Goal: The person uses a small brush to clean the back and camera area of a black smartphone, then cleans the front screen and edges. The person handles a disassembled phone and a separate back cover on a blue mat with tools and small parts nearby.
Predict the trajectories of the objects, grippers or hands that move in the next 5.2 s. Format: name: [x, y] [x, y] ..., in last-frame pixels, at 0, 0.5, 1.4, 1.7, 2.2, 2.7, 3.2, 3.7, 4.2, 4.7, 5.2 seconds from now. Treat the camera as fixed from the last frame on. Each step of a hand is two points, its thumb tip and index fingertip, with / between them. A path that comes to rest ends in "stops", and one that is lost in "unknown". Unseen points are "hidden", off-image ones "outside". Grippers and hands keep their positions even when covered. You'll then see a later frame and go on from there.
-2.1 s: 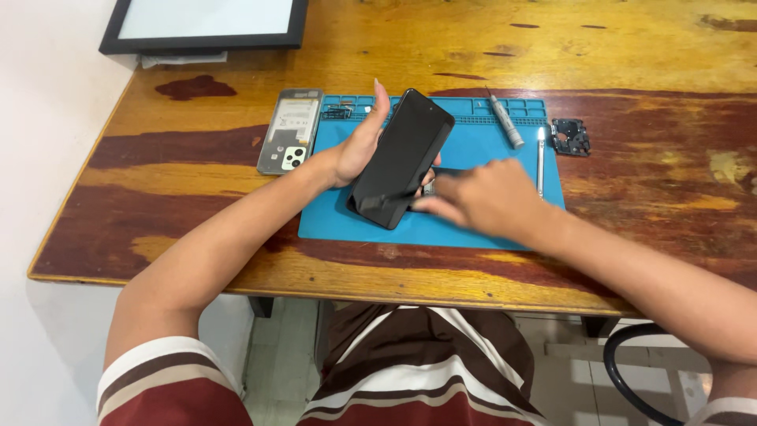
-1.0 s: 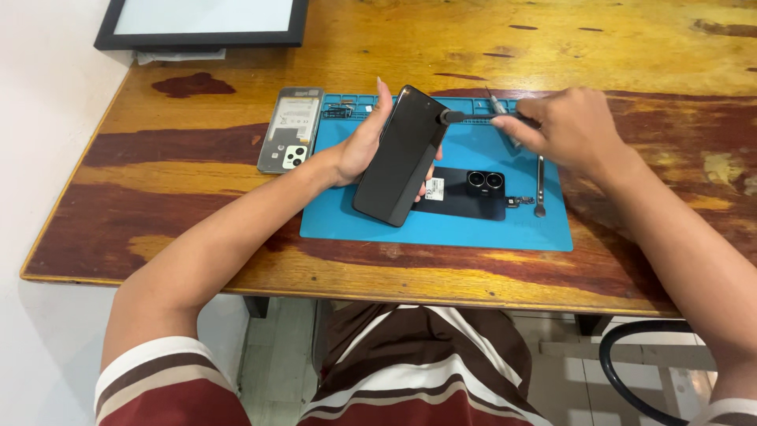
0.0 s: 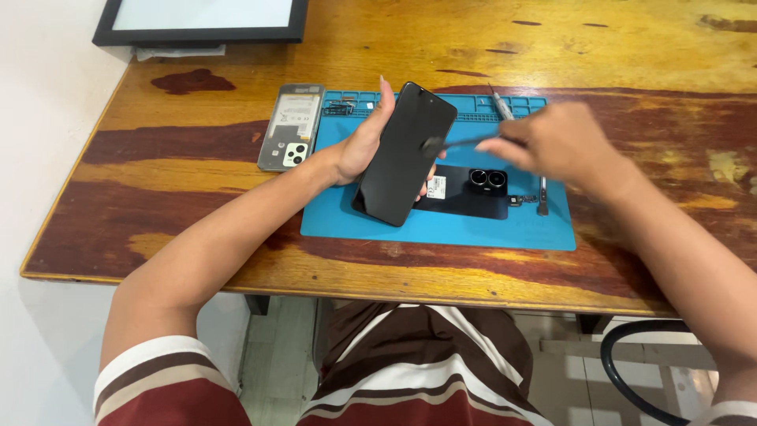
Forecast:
black smartphone with open back: [407, 154] [406, 153] [402, 155] [403, 156] [402, 142] [413, 153] [403, 197] [401, 197] [411, 192] stops
small black brush: [483, 141] [444, 198] [465, 114] [419, 191] [487, 133] [491, 135] [491, 149] stops
black phone back cover: [462, 193] [462, 193] [462, 193] [462, 193] [462, 193] [462, 193] [473, 188] [468, 169] [565, 98] [599, 106] [589, 128]
left hand: [378, 80]/[446, 141] [379, 78]/[442, 155] [374, 78]/[440, 156] [373, 77]/[445, 146] [413, 99]/[431, 144] [428, 190]/[416, 124] [432, 195]/[424, 170] [435, 182]/[414, 171] [424, 229]/[430, 165] [418, 236]/[428, 170] [413, 234]/[416, 170]
right hand: [483, 155]/[513, 148] [444, 209]/[474, 193] [466, 128]/[500, 141] [430, 198]/[450, 185] [490, 140]/[507, 130] [497, 146]/[510, 129] [469, 220]/[462, 162] [467, 196]/[476, 153] [597, 64]/[606, 70] [620, 66]/[629, 101] [599, 103]/[617, 103]

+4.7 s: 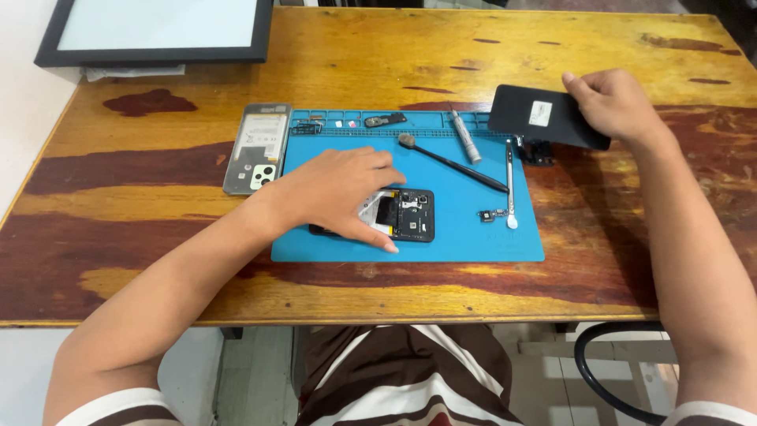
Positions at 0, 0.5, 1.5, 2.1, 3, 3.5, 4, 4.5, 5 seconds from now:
black smartphone with open back: [378, 213] [375, 210] [359, 145] [369, 152] [372, 156] [355, 153] [348, 155] stops
black phone back cover: [550, 117] [541, 138] [534, 147] [535, 149] [501, 132] stops
left hand: [388, 252]/[394, 186] [383, 251]/[382, 186] [330, 77]/[399, 117] [359, 93]/[403, 129] [387, 125]/[391, 123] [364, 105]/[366, 106] [336, 88]/[363, 92] [337, 92]/[364, 96] [340, 93]/[368, 98]
right hand: [566, 79]/[578, 111] [551, 113]/[568, 113] [543, 126]/[562, 118] [528, 123]/[551, 122] [481, 147]/[479, 149] [477, 169]/[475, 163] [510, 185]/[523, 177] [514, 192]/[541, 189] [509, 176]/[529, 176]

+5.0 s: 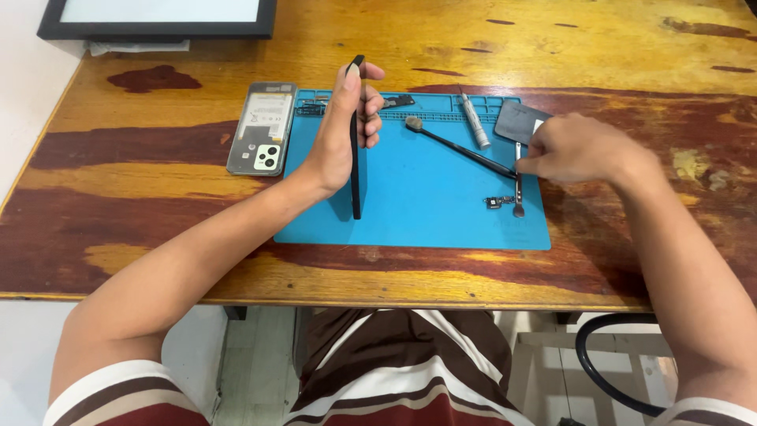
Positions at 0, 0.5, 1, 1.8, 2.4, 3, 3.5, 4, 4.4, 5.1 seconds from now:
black smartphone with open back: [355, 138] [354, 140] [352, 138] [353, 138] [347, 138] [343, 143] [337, 137] [341, 139] [341, 139] [348, 139]
metal pry tool: [518, 174] [524, 180] [529, 185] [533, 185] [483, 167] [328, 150] [299, 99] [309, 95] [299, 96] [300, 94]
left hand: [350, 74]/[379, 81] [349, 76]/[378, 84] [343, 72]/[378, 83] [342, 68]/[380, 85] [320, 64]/[368, 88] [305, 65]/[352, 93] [293, 60]/[333, 96] [300, 67]/[337, 102] [300, 67]/[338, 106] [306, 72]/[341, 102]
right hand: [520, 167]/[540, 168] [513, 176]/[540, 173] [537, 169]/[517, 159] [536, 180]/[533, 171] [511, 170]/[506, 167] [371, 155]/[352, 142] [320, 104]/[326, 108] [330, 98]/[341, 109] [326, 98]/[342, 110] [333, 97]/[346, 111]

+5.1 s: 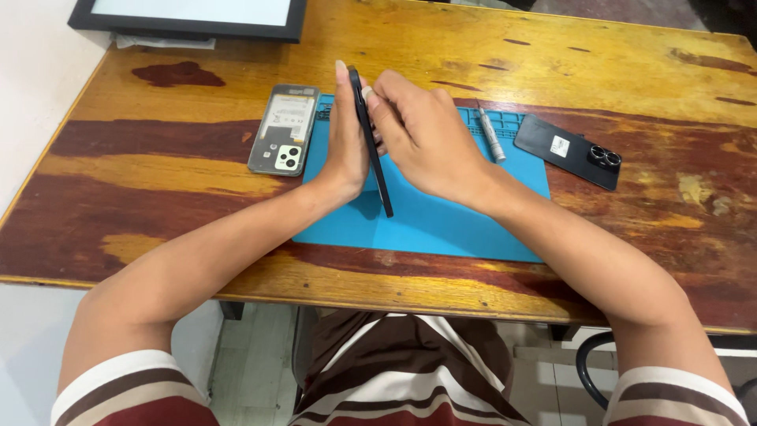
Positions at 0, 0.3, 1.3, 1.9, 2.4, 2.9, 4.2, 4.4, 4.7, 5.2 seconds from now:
black smartphone with open back: [370, 142] [374, 142] [373, 133] [378, 137] [379, 135] [385, 134] [373, 124] [373, 120] [381, 119] [369, 116]
metal pry tool: [367, 92] [370, 91] [376, 93] [379, 90] [379, 92] [383, 91] [383, 145] [383, 156] [394, 157] [383, 175]
left hand: [337, 73]/[367, 106] [339, 77]/[371, 102] [343, 77]/[377, 119] [350, 81]/[383, 114] [352, 81]/[382, 110] [359, 86]/[384, 101] [349, 69]/[377, 105] [349, 70]/[377, 106] [360, 70]/[380, 115] [349, 62]/[371, 107]
right hand: [368, 100]/[378, 114] [372, 99]/[382, 110] [378, 98]/[383, 126] [381, 89]/[391, 126] [380, 92]/[394, 130] [383, 92]/[403, 128] [369, 217]/[393, 152] [369, 214]/[401, 179] [370, 214]/[407, 188] [359, 200]/[397, 202]

